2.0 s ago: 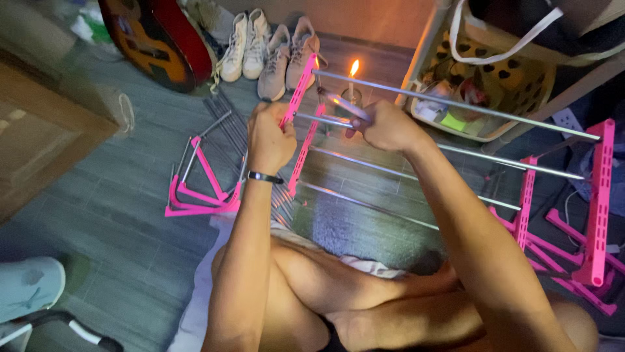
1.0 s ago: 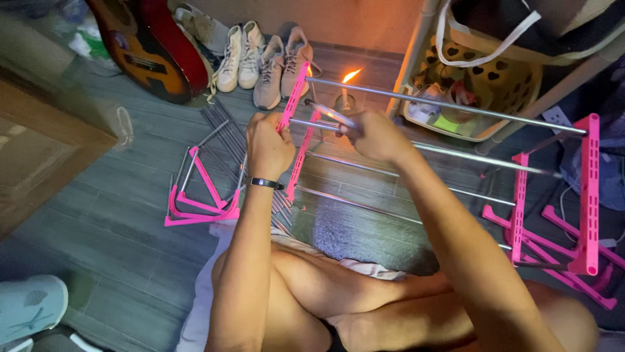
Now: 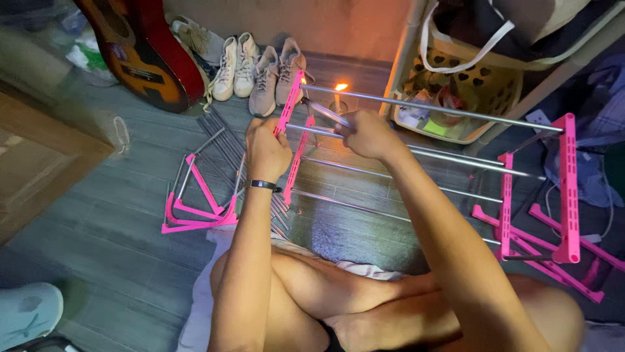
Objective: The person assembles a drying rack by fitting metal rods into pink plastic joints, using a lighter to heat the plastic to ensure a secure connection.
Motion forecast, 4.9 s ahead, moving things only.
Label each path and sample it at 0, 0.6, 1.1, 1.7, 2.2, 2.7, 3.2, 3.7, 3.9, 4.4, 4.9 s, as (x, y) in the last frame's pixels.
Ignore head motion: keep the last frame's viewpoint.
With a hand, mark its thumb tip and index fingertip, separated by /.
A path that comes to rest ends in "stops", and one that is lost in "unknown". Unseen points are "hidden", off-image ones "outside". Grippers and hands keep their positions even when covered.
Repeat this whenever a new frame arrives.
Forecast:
translucent glue stick with burnt tip: (328, 113) (429, 110) (574, 127) (615, 168) (610, 175) (603, 175) (593, 172) (595, 174) (601, 175) (607, 175) (571, 145)
pink and metal rack frame: (420, 166) (419, 169) (419, 169) (421, 167) (409, 164) (404, 162) (396, 159) (396, 160) (399, 159) (407, 159) (401, 155)
long metal rod: (415, 151) (405, 154) (383, 145) (377, 149) (378, 150) (381, 150) (381, 152) (392, 144) stops
left hand: (280, 133)/(281, 127) (370, 130)/(374, 105) (527, 168)/(534, 150) (535, 189)/(533, 178) (539, 188)/(538, 182) (552, 190)/(544, 188) (556, 192)/(545, 195) (563, 178)/(552, 170) (561, 172)/(556, 164) (547, 179)/(550, 163) (509, 162)/(507, 152)
right hand: (339, 130)/(341, 135) (429, 130)/(424, 129) (554, 148)/(547, 144) (560, 197)/(599, 184) (559, 194)/(578, 191) (561, 191)/(575, 188) (557, 191)/(564, 183) (570, 187)/(562, 182) (575, 189)/(568, 188) (601, 186)/(597, 185) (566, 164)/(571, 159)

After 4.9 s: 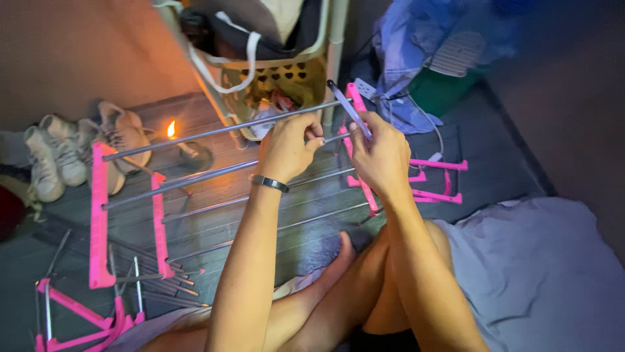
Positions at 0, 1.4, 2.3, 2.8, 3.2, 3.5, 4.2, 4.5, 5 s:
translucent glue stick with burnt tip: (350, 110) (205, 149) (183, 139) (187, 141) (186, 142) (187, 141) (186, 143) (196, 150) (239, 211)
long metal rod: (229, 169) (231, 172) (229, 169) (228, 169) (244, 167) stops
left hand: (323, 141)/(316, 134) (153, 199)/(143, 184) (155, 200)/(153, 190) (154, 200)/(152, 189) (184, 208)/(179, 208) (187, 184)/(173, 174) (187, 174)/(166, 160) (185, 181)/(167, 168) (204, 236)/(198, 223)
right hand: (353, 126)/(357, 119) (216, 158)/(217, 153) (194, 149)/(201, 147) (196, 152)/(200, 146) (190, 150)/(200, 150) (194, 151)/(202, 150) (192, 153)/(199, 150) (204, 159)/(207, 161) (252, 224)/(254, 217)

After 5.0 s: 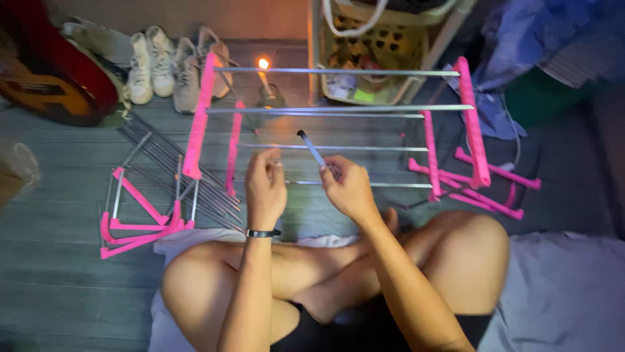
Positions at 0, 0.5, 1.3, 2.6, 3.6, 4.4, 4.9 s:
translucent glue stick with burnt tip: (314, 153) (419, 119) (494, 140) (492, 144) (489, 136) (508, 123) (508, 123)
long metal rod: (338, 109) (338, 109) (323, 118) stops
left hand: (278, 165)/(276, 152) (380, 101)/(383, 86) (452, 119)/(449, 115) (456, 112)/(455, 107) (462, 109)/(460, 103) (461, 112)/(459, 107) (461, 112)/(458, 107)
right hand: (324, 168)/(325, 163) (424, 145)/(421, 140) (499, 159)/(499, 155) (495, 165)/(499, 160) (500, 158)/(484, 157) (519, 144)/(517, 139) (525, 142)/(529, 132)

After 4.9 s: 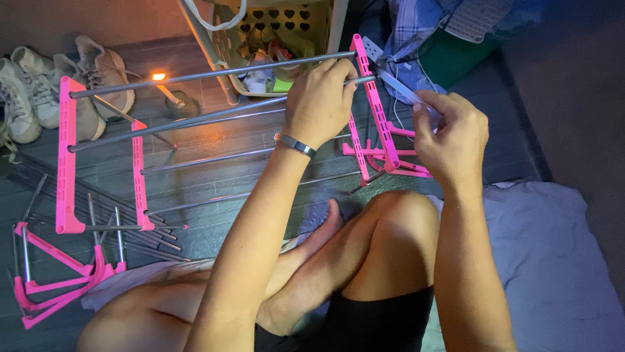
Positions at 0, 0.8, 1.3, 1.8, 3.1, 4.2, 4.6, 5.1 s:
translucent glue stick with burnt tip: (399, 87) (409, 83) (408, 84) (402, 106) (391, 83) (389, 81) (385, 80) (381, 79)
left hand: (356, 84)/(351, 79) (355, 85)/(351, 80) (355, 86)/(351, 82) (355, 85)/(352, 78) (341, 106)/(344, 97) (341, 105)/(345, 92) (343, 105)/(347, 95) (353, 103)/(346, 104)
right hand: (418, 104)/(420, 94) (432, 96)/(433, 87) (427, 98)/(428, 92) (425, 123)/(412, 127) (372, 120)/(377, 98) (367, 119)/(374, 100) (365, 120)/(372, 100) (366, 115)/(369, 95)

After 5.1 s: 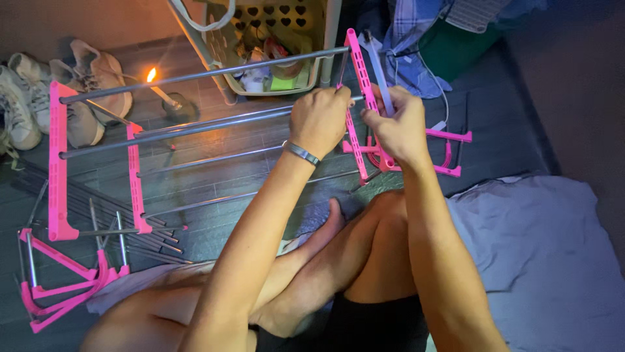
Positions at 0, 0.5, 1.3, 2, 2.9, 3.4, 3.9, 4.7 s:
translucent glue stick with burnt tip: (379, 74) (370, 77) (369, 77) (371, 76) (358, 57) (230, 98) (174, 159) (186, 222)
pink and metal rack frame: (218, 141) (215, 137) (216, 139) (217, 138) (227, 131) stops
long metal rod: (215, 124) (215, 122) (213, 122) (213, 121) (214, 120) (233, 109) stops
left hand: (350, 100)/(344, 101) (349, 102)/(349, 98) (348, 105)/(350, 97) (348, 106)/(350, 97) (305, 105)/(300, 97) (208, 156)/(204, 162) (181, 228)/(176, 233) (175, 229)/(170, 229)
right hand: (364, 113)/(367, 91) (364, 112)/(365, 103) (363, 113)/(364, 104) (364, 112)/(364, 103) (344, 88)/(347, 74) (235, 128)/(233, 122) (178, 179)/(178, 181) (192, 234)/(194, 239)

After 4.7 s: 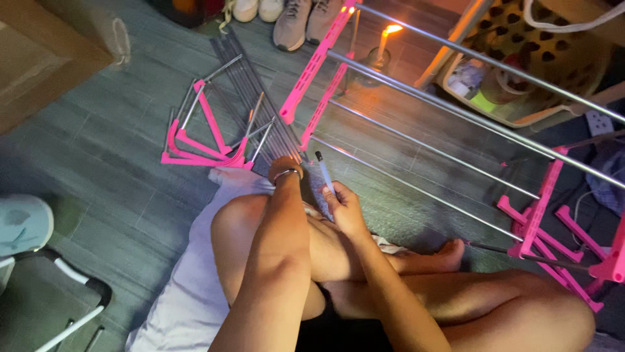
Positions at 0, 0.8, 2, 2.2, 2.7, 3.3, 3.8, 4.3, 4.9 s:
translucent glue stick with burnt tip: (326, 176) (328, 169) (438, 212) (448, 196) (438, 127) (420, 53) (411, 40) stops
long metal rod: hidden (266, 118) (305, 155) (369, 196) (377, 155) (380, 123) (389, 117) (391, 119) (401, 146)
left hand: (294, 169)/(290, 166) (297, 163)/(292, 177) (366, 198)/(370, 186) (391, 207)/(397, 210) (400, 168)/(407, 171) (393, 130)/(397, 136) (405, 135)/(405, 136) (404, 134)/(404, 136) (402, 132)/(402, 141)
right hand: (324, 190)/(321, 194) (324, 184)/(322, 194) (422, 240)/(417, 228) (440, 217)/(436, 218) (446, 146)/(441, 143) (426, 67)/(429, 65) (420, 57)/(418, 53) (415, 53)/(415, 53) (416, 58)/(416, 53)

